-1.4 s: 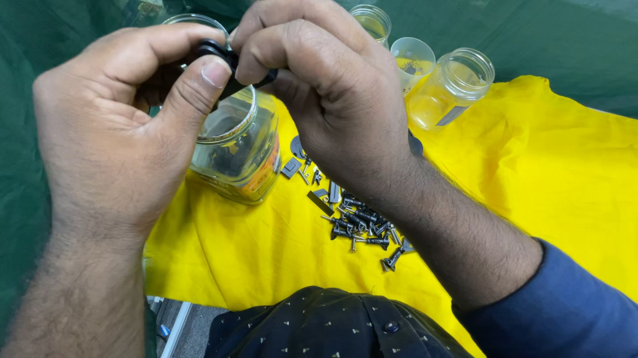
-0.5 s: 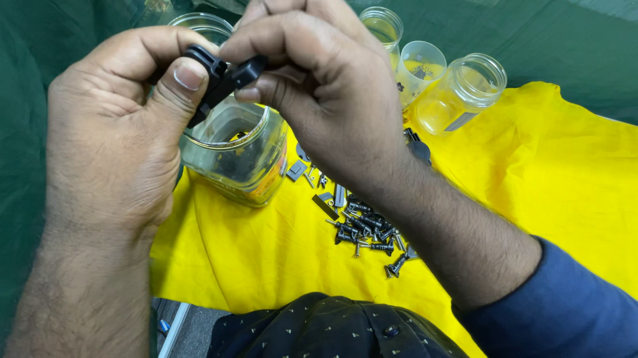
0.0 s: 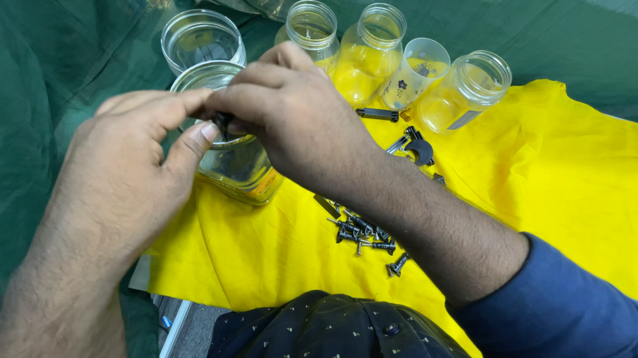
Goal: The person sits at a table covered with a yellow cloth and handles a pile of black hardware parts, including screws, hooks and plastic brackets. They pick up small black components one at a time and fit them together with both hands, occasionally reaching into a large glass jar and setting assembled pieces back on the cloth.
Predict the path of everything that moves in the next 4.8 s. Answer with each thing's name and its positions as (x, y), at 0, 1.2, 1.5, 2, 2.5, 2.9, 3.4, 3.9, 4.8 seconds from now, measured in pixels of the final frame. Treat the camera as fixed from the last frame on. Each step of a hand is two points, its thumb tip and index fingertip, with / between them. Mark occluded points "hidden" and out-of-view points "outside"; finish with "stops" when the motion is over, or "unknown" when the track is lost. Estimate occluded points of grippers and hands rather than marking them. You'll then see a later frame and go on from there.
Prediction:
black plastic extension arm: hidden hidden hidden (402, 144) (406, 168) (407, 164) (398, 153) (419, 174) (413, 165)
left hand: (214, 134)/(208, 98) (358, 168)/(367, 150) (359, 173)/(365, 161) (384, 158)/(385, 138) (402, 164)/(391, 159) (394, 149)/(383, 169) (393, 146)/(384, 129) (421, 169)/(425, 142) (390, 140)/(389, 161)
right hand: (226, 124)/(208, 101) (388, 171)/(390, 147) (405, 158)/(392, 146) (415, 146)/(422, 124) (429, 170)/(421, 176) (431, 170)/(423, 160) (419, 178)/(418, 164) (401, 190)/(411, 165) (443, 174)/(445, 164)

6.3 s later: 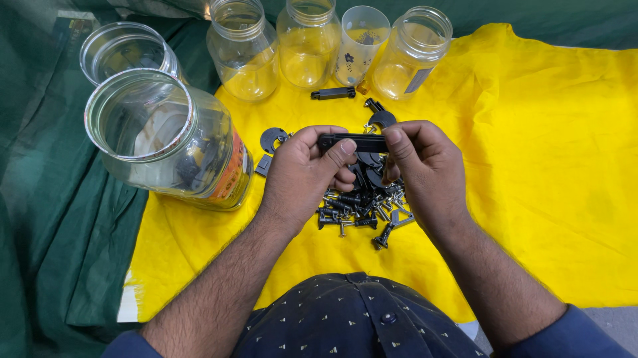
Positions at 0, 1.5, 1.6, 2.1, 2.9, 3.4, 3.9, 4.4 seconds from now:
black plastic extension arm: (356, 142) (369, 151) (370, 146) (363, 134) (347, 144) (374, 132) (353, 137) (331, 129)
left hand: (349, 146)/(347, 138) (379, 165)/(382, 133) (375, 170)/(372, 129) (331, 130)/(337, 129) (324, 142)/(328, 130) (362, 161)/(362, 144) (329, 130)/(327, 122) (329, 127)/(314, 93)
right hand: (391, 135)/(387, 139) (356, 169)/(359, 150) (363, 161)/(371, 137) (383, 142)/(383, 145) (362, 156)/(354, 143) (361, 157)/(390, 107) (393, 126)/(373, 154) (349, 147)/(352, 129)

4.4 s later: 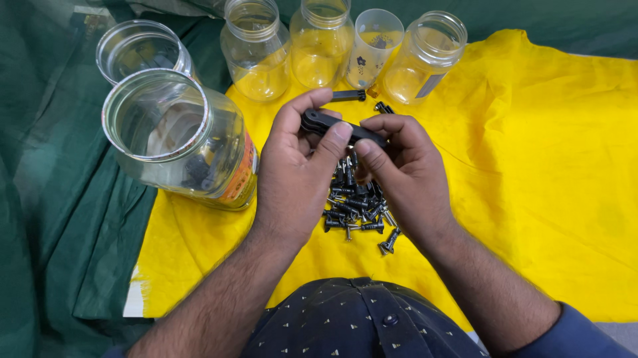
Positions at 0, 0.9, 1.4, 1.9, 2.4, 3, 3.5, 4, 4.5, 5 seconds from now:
black plastic extension arm: (344, 129) (245, 141) (184, 148) (184, 148) (184, 148) (184, 148) (184, 148) hidden hidden hidden
black plastic extension arm: (346, 95) (346, 95) (346, 95) (346, 95) (335, 92) (350, 102) (360, 103) (362, 115) (353, 124) (373, 119)
left hand: (345, 128)/(331, 93) (177, 128)/(161, 105) (333, 158)/(334, 138) (333, 188)/(328, 159) (335, 180)/(331, 152) (341, 151)/(323, 111) (338, 103)/(332, 88) (341, 100)/(334, 117) (347, 115)/(356, 89) (353, 151)/(359, 111)
right hand: (363, 148)/(366, 131) (311, 141)/(314, 95) (347, 160)/(352, 125) (344, 162)/(351, 140) (344, 121)/(340, 89) (349, 107)/(359, 79) (393, 95)/(383, 125) (398, 104)/(384, 137) (349, 146)/(362, 134) (360, 128)/(390, 84)

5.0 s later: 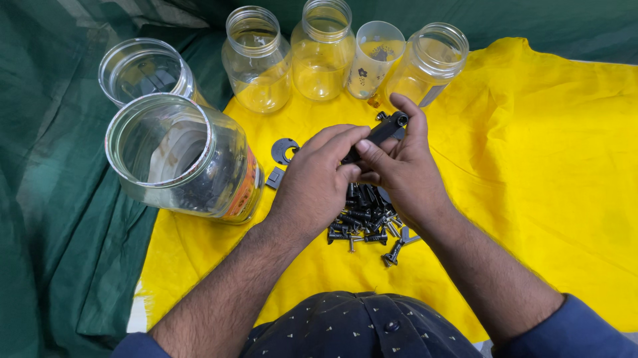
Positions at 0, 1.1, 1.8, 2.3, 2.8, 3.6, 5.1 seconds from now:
black plastic extension arm: (384, 117) (384, 117) (385, 125) (375, 131) (375, 119) (341, 167) (358, 169)
black plastic disc with a hole: (391, 137) (391, 137) hidden hidden hidden (399, 158) hidden
left hand: (359, 168)/(363, 129) (197, 155)/(178, 143) (351, 206)/(360, 198) (346, 219)/(357, 206) (346, 211)/(352, 195) (314, 162)/(313, 154) (332, 156)/(334, 185)
right hand: (364, 145)/(392, 101) (191, 148)/(186, 134) (385, 144)/(395, 121) (381, 142)/(388, 129) (378, 129)/(376, 110) (390, 157)/(391, 144) (398, 149)/(394, 189)

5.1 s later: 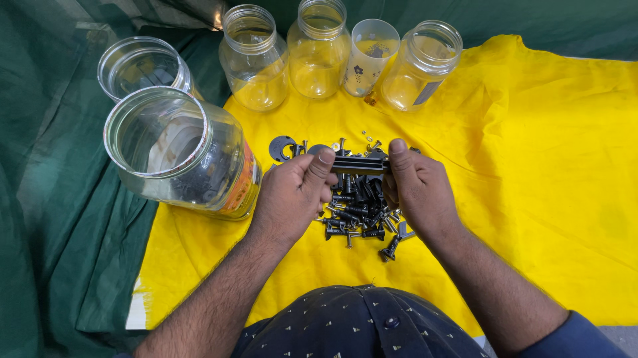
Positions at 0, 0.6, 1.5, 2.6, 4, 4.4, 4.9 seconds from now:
black plastic extension arm: (357, 165) (341, 154) (338, 170) (352, 145) (156, 137) hidden hidden
left hand: (331, 152)/(333, 182) (333, 162)/(324, 125) (325, 149)/(338, 155) (335, 164)/(347, 147) (154, 156)/(137, 135) (142, 133)/(127, 119) (322, 189)/(324, 168)
right hand: (396, 145)/(393, 184) (371, 164)/(374, 155) (352, 182)/(355, 153) (349, 188)/(353, 167) (182, 125)/(175, 103) (190, 139)/(175, 112) (359, 171)/(358, 146)

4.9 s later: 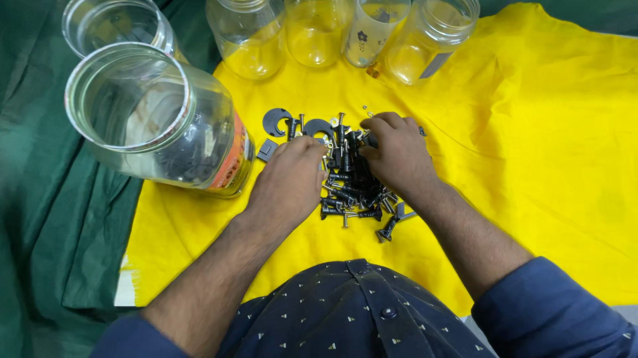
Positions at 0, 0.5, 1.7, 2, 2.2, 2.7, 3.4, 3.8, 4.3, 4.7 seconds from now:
black plastic disc with a hole: hidden hidden (359, 131) (367, 113) (370, 117) (366, 134) (373, 124) (386, 120) (351, 129) (370, 118)
left hand: (324, 172)/(326, 148) (332, 176)/(335, 159) (355, 143)/(349, 129) (361, 126)/(353, 106) (360, 120)/(362, 112) (360, 120)/(356, 141) (368, 128)/(365, 122) (366, 128)/(364, 118) (363, 132)/(353, 105) (370, 123)/(357, 98)
right hand: (363, 153)/(363, 125) (374, 159)/(367, 137) (368, 134)/(373, 125) (379, 123)/(384, 104) (374, 133)/(382, 112) (373, 118)/(376, 134) (358, 147)/(371, 132) (387, 119)/(388, 109) (354, 146)/(362, 145) (379, 128)/(387, 125)

